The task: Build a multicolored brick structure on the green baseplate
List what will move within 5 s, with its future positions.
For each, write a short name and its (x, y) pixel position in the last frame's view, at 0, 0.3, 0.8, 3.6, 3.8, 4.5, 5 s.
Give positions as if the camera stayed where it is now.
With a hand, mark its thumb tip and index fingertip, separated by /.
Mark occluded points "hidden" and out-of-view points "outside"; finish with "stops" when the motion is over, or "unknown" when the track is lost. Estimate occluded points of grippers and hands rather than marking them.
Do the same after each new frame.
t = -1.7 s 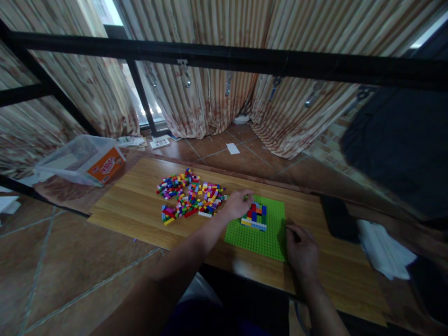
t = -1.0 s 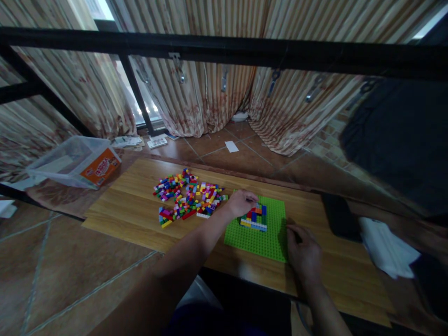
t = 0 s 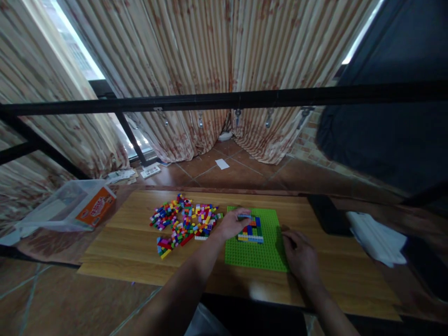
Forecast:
left hand: (250, 220)/(252, 214) (250, 221)/(252, 215) (251, 222)/(254, 216) (178, 206)/(184, 206) (179, 208)/(186, 207) (184, 221)/(187, 212) (181, 217)/(185, 208)

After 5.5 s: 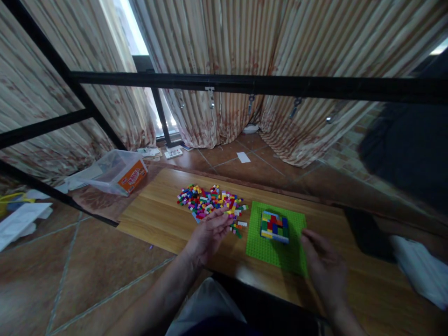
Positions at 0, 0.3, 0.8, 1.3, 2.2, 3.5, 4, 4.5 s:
small lime green brick: (230, 212) (249, 238) (245, 266) (233, 249) (219, 229) (280, 235) (290, 225) (282, 212)
small pink brick: (230, 217) (248, 244) (244, 270) (234, 268) hidden hidden hidden hidden
left hand: (228, 216)/(227, 210) (247, 241)/(245, 234) (244, 264)/(240, 262) (234, 266)/(230, 269) (218, 231)/(217, 226) (227, 195)/(229, 196) (230, 216)/(232, 210) (196, 219)/(196, 213)
right hand: (302, 240)/(300, 233) (247, 250)/(246, 229) (242, 275)/(238, 265) (236, 275)/(233, 269) (225, 211)/(223, 210) (281, 238)/(280, 231) (291, 226)/(290, 224) (286, 215)/(279, 214)

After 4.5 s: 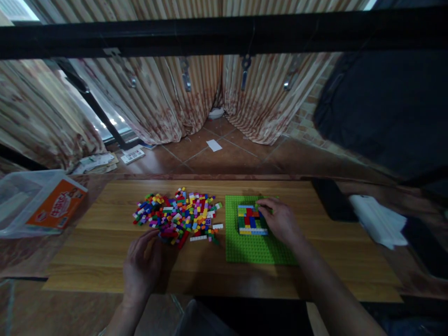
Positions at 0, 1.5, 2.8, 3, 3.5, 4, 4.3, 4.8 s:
long white brick: (198, 238) (198, 238) (198, 238) (198, 238) (196, 243) (257, 224) (269, 221) (260, 217)
right hand: (261, 206)/(255, 206) (254, 209)/(253, 208) (219, 229)/(213, 227) (213, 234)/(207, 234) (202, 242)/(200, 247) (262, 232)/(262, 227) (271, 228)/(272, 223) (266, 221)/(263, 217)

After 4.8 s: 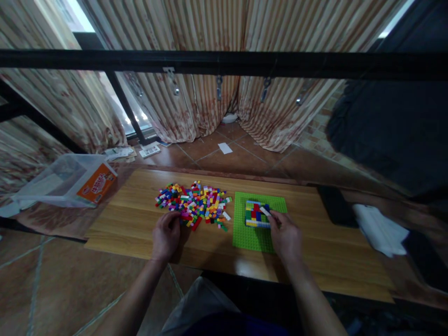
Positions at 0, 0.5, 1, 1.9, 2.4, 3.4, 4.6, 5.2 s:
long red brick: (197, 224) (197, 224) (197, 224) (197, 224) (197, 224) (197, 224) (202, 226) (269, 219)
right hand: (271, 215)/(268, 212) (273, 207)/(268, 205) (271, 211)/(267, 209) (260, 215)/(259, 210) (258, 214)/(258, 209) (234, 224)/(230, 220) (207, 230)/(201, 223) (273, 224)/(271, 219)

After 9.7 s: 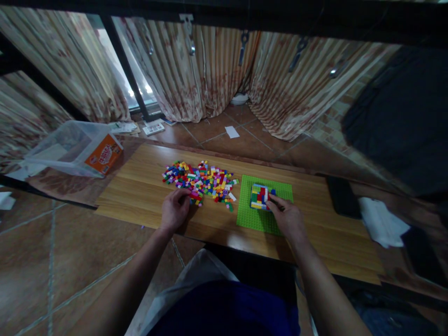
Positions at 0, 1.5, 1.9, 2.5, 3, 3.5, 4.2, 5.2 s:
short white brick: (232, 197) (232, 197) (230, 194) (255, 197) (282, 200) (282, 192) (272, 190) (271, 189)
right hand: (268, 201)/(268, 196) (236, 200)/(232, 197) (229, 196)/(227, 196) (238, 192)/(233, 192) (284, 200)/(283, 200) (285, 193)/(280, 192) (275, 189)/(272, 189) (274, 188)/(272, 188)

